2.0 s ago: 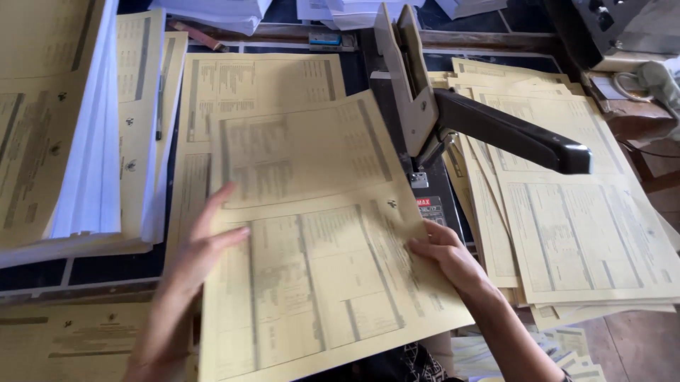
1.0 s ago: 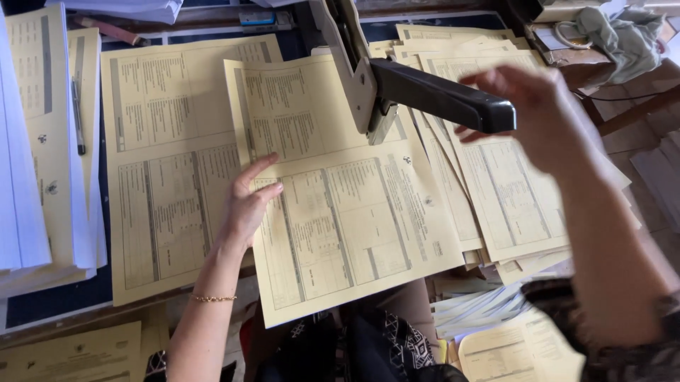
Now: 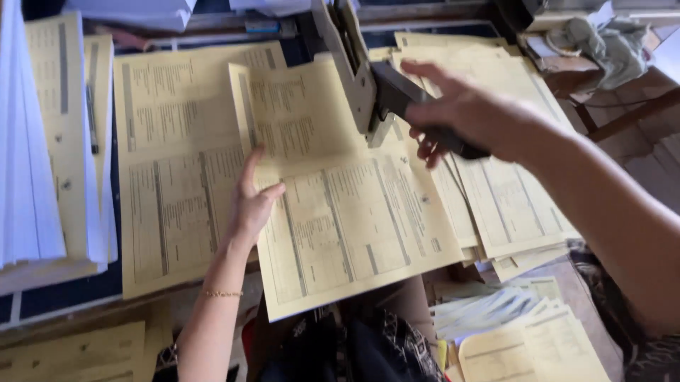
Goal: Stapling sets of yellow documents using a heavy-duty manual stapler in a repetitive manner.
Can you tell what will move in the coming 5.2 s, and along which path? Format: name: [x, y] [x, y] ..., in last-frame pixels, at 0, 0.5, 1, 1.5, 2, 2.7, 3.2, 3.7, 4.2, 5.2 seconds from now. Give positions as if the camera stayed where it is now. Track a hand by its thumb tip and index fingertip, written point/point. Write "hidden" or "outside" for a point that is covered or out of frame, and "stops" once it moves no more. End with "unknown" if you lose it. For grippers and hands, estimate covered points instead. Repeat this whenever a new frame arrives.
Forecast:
yellow document set: [340, 175] [372, 178] [403, 165] [399, 163] [403, 159] [400, 165] [481, 167] [502, 151] stops
yellow document set: [193, 161] [193, 161] [193, 161] [193, 161] [193, 161] [193, 161] [193, 161] [222, 139] [202, 138] [152, 118]
heavy-duty stapler with black lever: [427, 111] [432, 100] [432, 100] [432, 100] [391, 129] [437, 95] stops
left hand: [283, 182]/[261, 141] [303, 178]/[261, 139] [338, 160]/[314, 131] [334, 158]/[314, 132] [330, 159]/[311, 132] [337, 160]/[315, 134] [310, 148]/[295, 131] [288, 131]/[277, 146] [286, 138]/[279, 136] [278, 131]/[273, 147]
right hand: [414, 112]/[399, 71] [446, 199]/[453, 183] [479, 183]/[485, 162] [466, 64]/[453, 61] [387, 173]/[389, 122] [427, 256]/[413, 305] [516, 262]/[511, 280] [507, 263]/[504, 278] [309, 197]/[303, 187] [264, 150]/[275, 166]

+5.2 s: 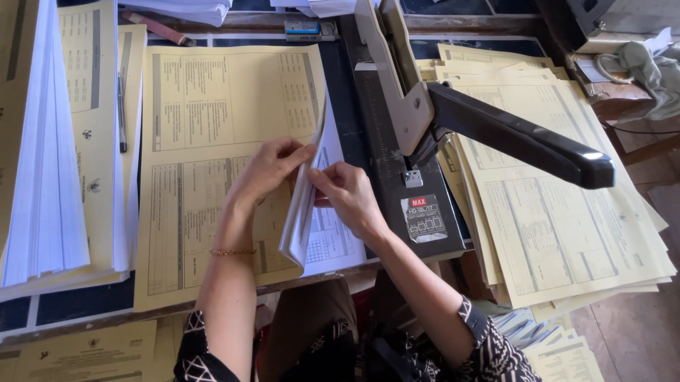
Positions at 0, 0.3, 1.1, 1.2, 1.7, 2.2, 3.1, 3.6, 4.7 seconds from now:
yellow document set: [232, 161] [228, 165] [230, 165] [231, 164] [233, 166] [235, 162] [248, 168] [300, 205] [393, 201]
left hand: [323, 146]/[313, 160] [321, 144]/[311, 159] [320, 146]/[311, 162] [320, 146]/[310, 163] [318, 144]/[309, 163] [320, 145]/[309, 164] [331, 139]/[323, 157] [205, 240]/[165, 185] [328, 214]/[332, 178]
right hand: [308, 167]/[315, 182] [319, 178]/[317, 173] [332, 184]/[325, 157] [323, 177]/[316, 174] [328, 184]/[323, 158] [314, 176]/[316, 179] [311, 162]/[314, 174] [394, 222]/[377, 201] [474, 210]/[474, 210]

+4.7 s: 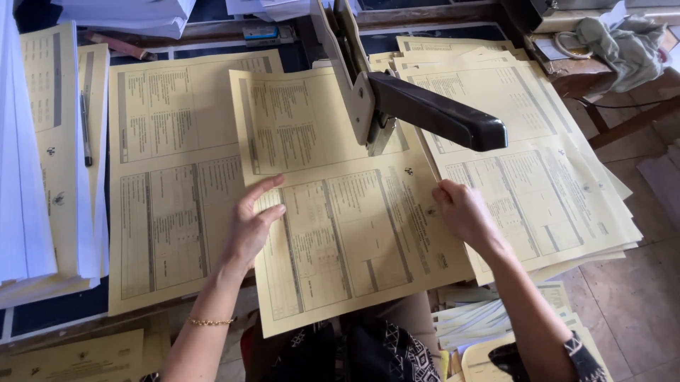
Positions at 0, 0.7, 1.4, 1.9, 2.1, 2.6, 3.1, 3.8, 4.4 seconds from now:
yellow document set: [345, 189] [328, 188] [334, 197] [404, 178] [407, 172] [402, 169] [396, 173] [402, 174] [474, 184]
yellow document set: [191, 172] [191, 172] [191, 172] [191, 172] [191, 172] [191, 172] [191, 172] [191, 172] [207, 175]
heavy-duty stapler with black lever: [436, 110] [409, 144] [436, 111] [436, 111] [436, 111] [436, 111] [396, 144] [436, 110] [436, 110]
left hand: [283, 207]/[285, 172] [277, 210]/[275, 173] [278, 213]/[232, 166] [338, 192]/[301, 149] [353, 190]/[320, 152] [337, 187]/[314, 154] [336, 188]/[312, 156] [298, 161]/[290, 145] [296, 155]/[300, 152]
right hand: [432, 193]/[434, 193] [403, 185]/[408, 110] [429, 181]/[426, 167] [485, 199]/[487, 181] [489, 197]/[494, 171] [500, 109]/[487, 98] [392, 187]/[392, 131] [442, 247]/[433, 279] [490, 270]/[476, 296]

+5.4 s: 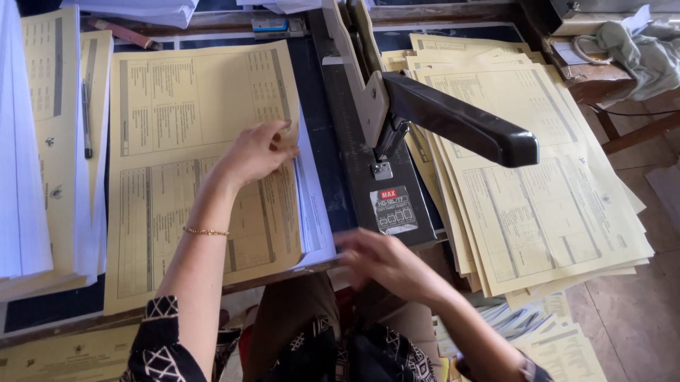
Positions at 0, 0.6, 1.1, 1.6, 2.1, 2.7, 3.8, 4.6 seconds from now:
yellow document set: [204, 164] [189, 157] [177, 152] [178, 152] [186, 160] [186, 162] [192, 218] [145, 155]
left hand: [300, 151]/[289, 126] [291, 147]/[287, 124] [301, 148]/[297, 142] [300, 149]/[294, 139] [300, 149]/[295, 138] [293, 156]/[294, 141] [98, 236]/outside [43, 219]/outside
right hand: [348, 255]/[334, 248] [309, 202]/[308, 169] [289, 184]/[287, 191] [290, 181]/[285, 187] [296, 191]/[294, 179] [296, 200]/[305, 182] [347, 205]/[344, 200] [314, 150]/[308, 129]

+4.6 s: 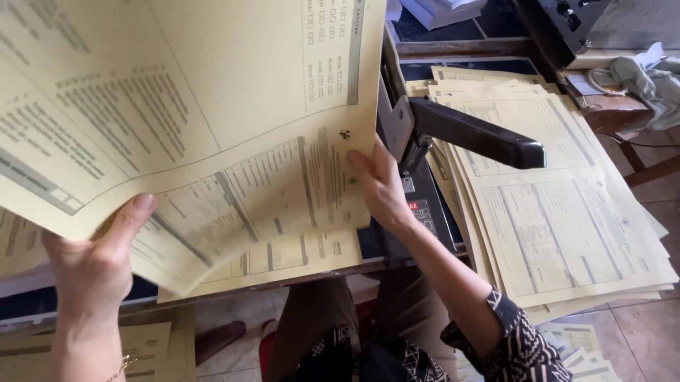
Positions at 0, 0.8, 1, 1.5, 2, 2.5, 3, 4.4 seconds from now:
yellow document set: [228, 149] [386, 195] [377, 195] [366, 198] [369, 198] [368, 203] [420, 193] [436, 189]
heavy-duty stapler with black lever: [476, 132] [476, 132] [476, 132] [476, 132] [436, 165] [470, 138] stops
left hand: [147, 195]/[104, 151] [319, 194]/[295, 161] [320, 194]/[304, 147] [315, 195]/[318, 169] [313, 192]/[313, 164] [310, 194]/[279, 151] [350, 183]/[319, 147] [366, 175]/[354, 152]
right hand: [350, 157]/[345, 140] [457, 210]/[460, 183] [453, 210]/[454, 184] [505, 142]/[487, 127] [426, 202]/[440, 135] [471, 107]/[448, 108] [493, 215]/[503, 202] [544, 163]/[538, 152]

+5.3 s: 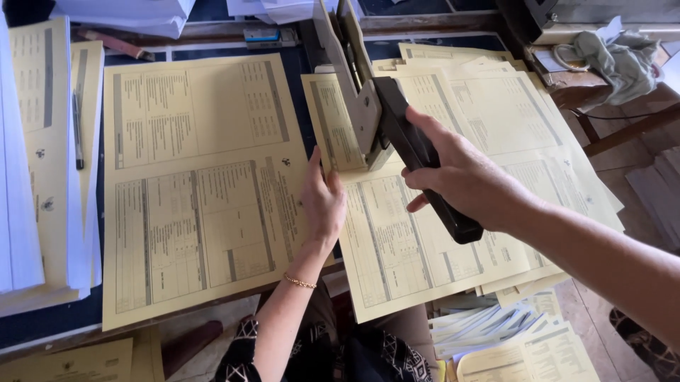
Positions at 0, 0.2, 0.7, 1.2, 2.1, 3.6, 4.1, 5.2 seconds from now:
yellow document set: [409, 183] [408, 182] [407, 182] [437, 213] [497, 159] [484, 276] [574, 222] [553, 273]
heavy-duty stapler with black lever: [423, 157] [420, 158] [421, 150] [424, 136] stops
loose pile of yellow documents: [515, 168] [515, 168] [515, 168] [515, 168] [493, 159] [481, 260] [571, 221] [547, 274]
left hand: [330, 170]/[316, 146] [330, 168]/[315, 143] [337, 175]/[321, 150] [395, 261]/[373, 226] [429, 290]/[426, 265] [482, 336]/[448, 313] [571, 291]/[537, 252] [459, 318]/[462, 296]
right hand: [404, 181]/[408, 111] [403, 182]/[405, 115] [406, 172]/[385, 149] [509, 368]/[480, 366] [556, 257]/[541, 248] [599, 282]/[592, 260] outside [520, 323]/[510, 299]

